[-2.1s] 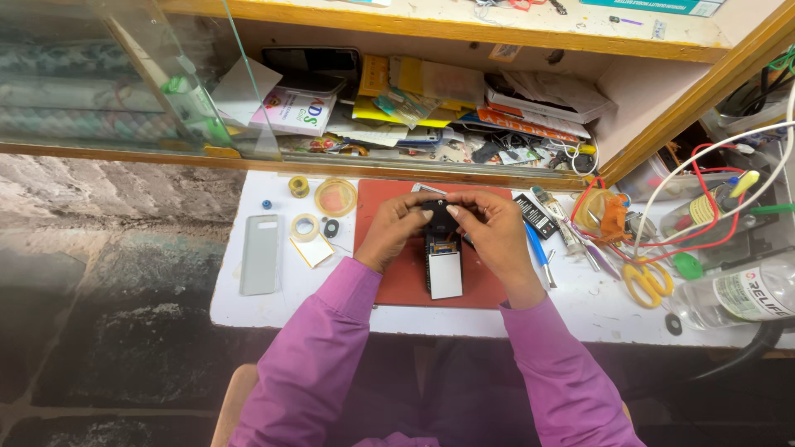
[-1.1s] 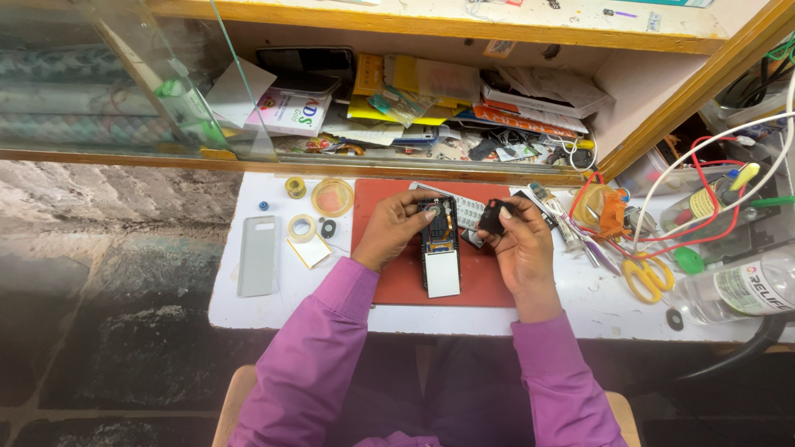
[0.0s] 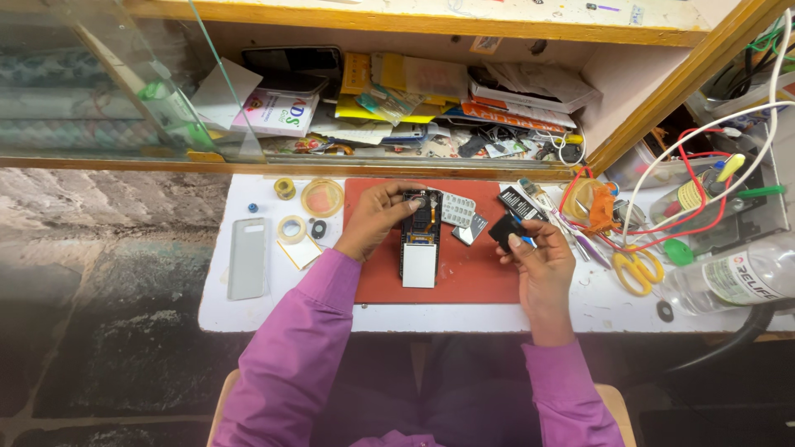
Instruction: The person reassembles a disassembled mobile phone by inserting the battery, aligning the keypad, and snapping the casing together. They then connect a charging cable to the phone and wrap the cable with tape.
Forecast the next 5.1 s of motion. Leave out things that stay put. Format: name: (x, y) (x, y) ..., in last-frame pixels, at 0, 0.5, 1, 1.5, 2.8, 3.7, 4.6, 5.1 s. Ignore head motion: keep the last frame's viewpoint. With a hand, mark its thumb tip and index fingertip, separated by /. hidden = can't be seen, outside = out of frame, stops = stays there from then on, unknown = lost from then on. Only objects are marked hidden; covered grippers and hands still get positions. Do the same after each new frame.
small black plastic cover plate: (506, 230) (503, 225) (512, 213) (510, 212) (504, 216) (431, 212) (420, 208) (418, 209)
left hand: (415, 203)/(424, 189) (398, 192)/(415, 188) (398, 190)/(417, 189) (398, 190)/(419, 189) (417, 200)/(417, 194) (395, 190)/(418, 191) (412, 202)/(419, 191) (404, 191)/(419, 193)
right hand: (514, 241)/(525, 226) (511, 252)/(518, 222) (534, 226)/(509, 218) (532, 225)/(507, 216) (526, 226)/(498, 221) (442, 235)/(448, 195) (430, 224)/(444, 170) (428, 225)/(425, 188)

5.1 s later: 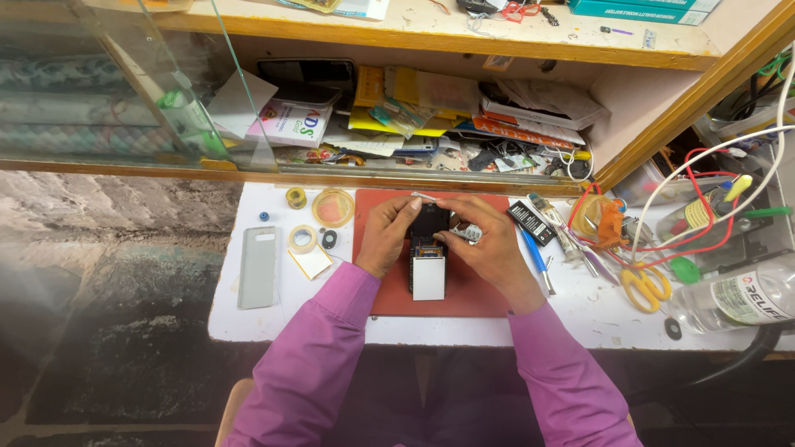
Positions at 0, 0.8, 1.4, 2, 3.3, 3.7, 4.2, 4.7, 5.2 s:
black phone body with display: (427, 250) (430, 247) (430, 249) (428, 246) (429, 247) (424, 240) (436, 266) (435, 279) (437, 284)
small black plastic cover plate: (429, 222) (432, 220) (432, 222) (429, 216) (431, 223) (419, 210) (416, 255) (404, 270) (403, 273)
left hand: (415, 204)/(430, 206) (428, 212)/(434, 201) (430, 214)/(434, 205) (426, 222)/(430, 199) (425, 211)/(428, 208) (407, 199)/(408, 203) (421, 235)/(419, 236) (411, 257)/(392, 259) (404, 286)/(414, 269)
right hand: (439, 239)/(438, 202) (445, 220)/(448, 203) (443, 219)/(448, 208) (437, 213)/(433, 198) (440, 212)/(435, 200) (438, 226)/(431, 211) (443, 250)/(429, 241) (464, 310)/(468, 271) (467, 310)/(469, 275)

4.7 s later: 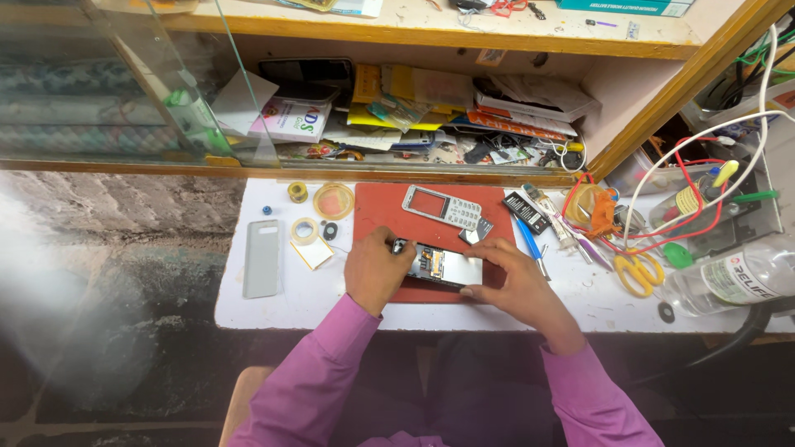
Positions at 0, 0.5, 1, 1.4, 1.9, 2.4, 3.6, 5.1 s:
black phone body with display: (435, 264) (437, 269) (433, 268) (426, 267) (416, 266) (432, 270) (430, 272) (417, 270)
left hand: (411, 245)/(393, 247) (405, 271)/(415, 255) (411, 285)/(412, 258) (405, 288)/(396, 228) (404, 289)/(386, 220) (408, 293)/(394, 235) (404, 289)/(406, 261) (403, 290)/(380, 216)
right hand: (464, 293)/(467, 255) (467, 292)/(468, 259) (467, 292)/(469, 248) (452, 284)/(454, 213) (407, 283)/(390, 216) (460, 238)/(462, 213) (434, 298)/(434, 256) (410, 268)/(412, 262)

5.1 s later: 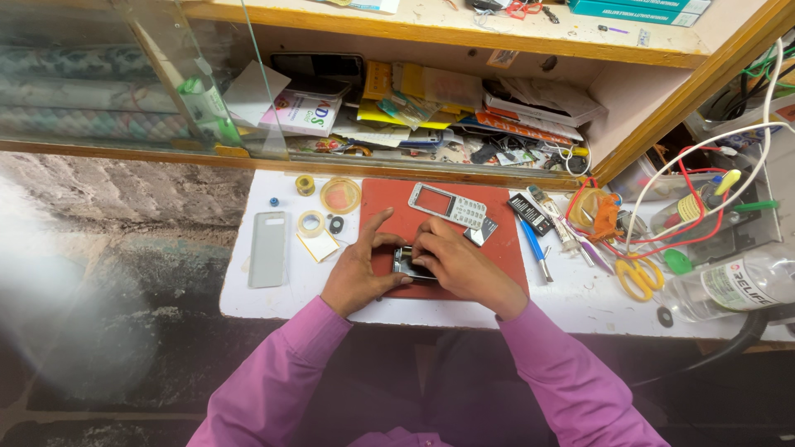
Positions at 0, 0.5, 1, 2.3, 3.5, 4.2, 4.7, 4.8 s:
silver phone front casing with keypad: (447, 205) (447, 205) (447, 205) (454, 208) (428, 381) (463, 322) (450, 294) (461, 269)
clear screen protective film: hidden (429, 270) (480, 281) (516, 282) (516, 282) (516, 282) (516, 282) hidden
left hand: (408, 283)/(389, 210) (410, 285)/(395, 211) (408, 283)/(394, 210) (378, 244)/(377, 229) (406, 410)/(441, 328) (400, 322)/(408, 282) (374, 287)/(378, 272) (363, 281)/(365, 268)
right hand: (416, 262)/(418, 256) (445, 273)/(447, 271) (491, 275)/(491, 279) (468, 231)/(474, 201) (480, 360)/(433, 343) (500, 331)/(464, 315) (473, 328)/(461, 292) (481, 307)/(472, 271)

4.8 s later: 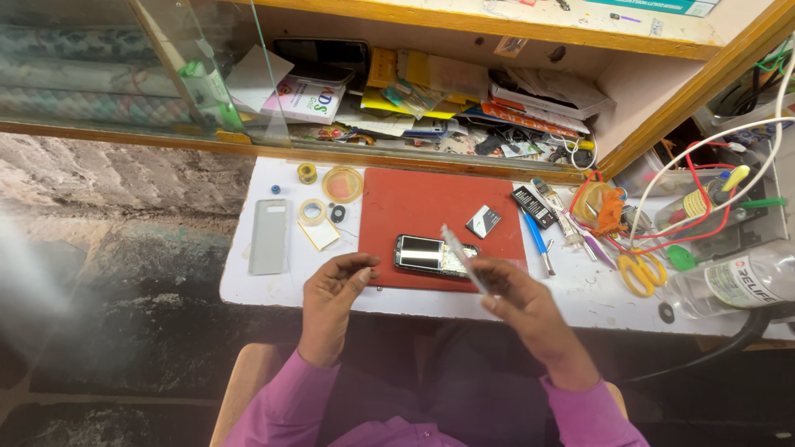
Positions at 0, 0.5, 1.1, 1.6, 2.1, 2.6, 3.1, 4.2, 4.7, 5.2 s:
black phone body with display: (436, 257) (436, 257) (436, 257) (438, 258) (447, 253) (451, 258) (446, 257) (443, 262) (447, 264) (454, 266)
silver phone front casing with keypad: (466, 262) (465, 245) (437, 250) (440, 251) (450, 247) (455, 251) (464, 250) (464, 252) (452, 256) (461, 256)
left hand: (367, 272)/(369, 259) (364, 268)/(367, 254) (369, 268)/(369, 251) (396, 279)/(391, 238) (430, 263)/(419, 212) (438, 270)/(428, 223) (422, 274)/(420, 222) (410, 256)/(415, 230) (412, 252)/(418, 229) (424, 254)/(425, 233)
right hand: (485, 301)/(477, 265) (477, 276)/(473, 242) (449, 280)/(442, 250) (454, 280)/(443, 250) (466, 282)/(457, 246) (475, 285)/(465, 247) (482, 282)/(474, 247) (479, 288)/(471, 248) (467, 289)/(459, 249) (476, 290)/(466, 251)

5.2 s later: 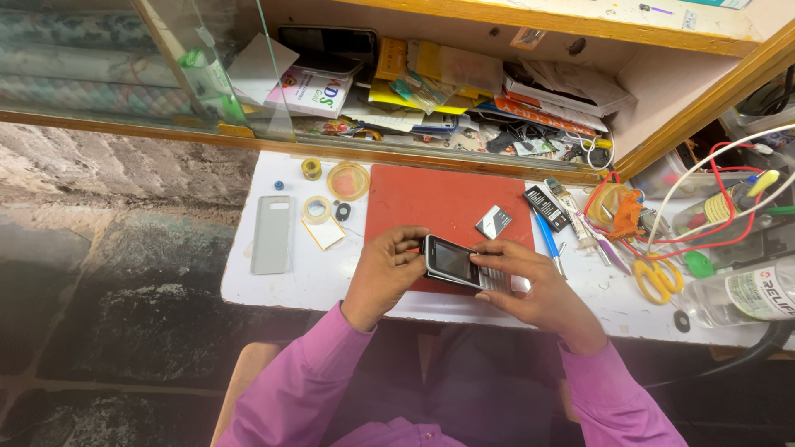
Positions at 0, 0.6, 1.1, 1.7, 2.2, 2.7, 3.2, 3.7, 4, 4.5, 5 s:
silver phone front casing with keypad: (466, 266) (482, 246) (465, 260) (462, 261) (455, 263) (457, 252) (455, 252) (446, 252) (442, 255) (456, 251) (471, 256)
left hand: (427, 258)/(429, 235) (421, 252)/(423, 227) (429, 251)/(427, 229) (423, 242)/(431, 228) (420, 247)/(420, 234) (435, 268)/(436, 239) (436, 265)/(438, 243) (431, 265)/(435, 243) (431, 267)/(431, 250) (420, 261)/(419, 244) (441, 265)/(449, 244)
right hand: (481, 299)/(472, 258) (492, 288)/(491, 244) (473, 294)/(470, 252) (472, 298)/(469, 255) (459, 298)/(461, 258) (481, 272)/(472, 248) (473, 272)/(470, 248) (458, 267)/(459, 249) (455, 271)/(459, 252) (492, 272)/(493, 249) (493, 275)/(499, 245)

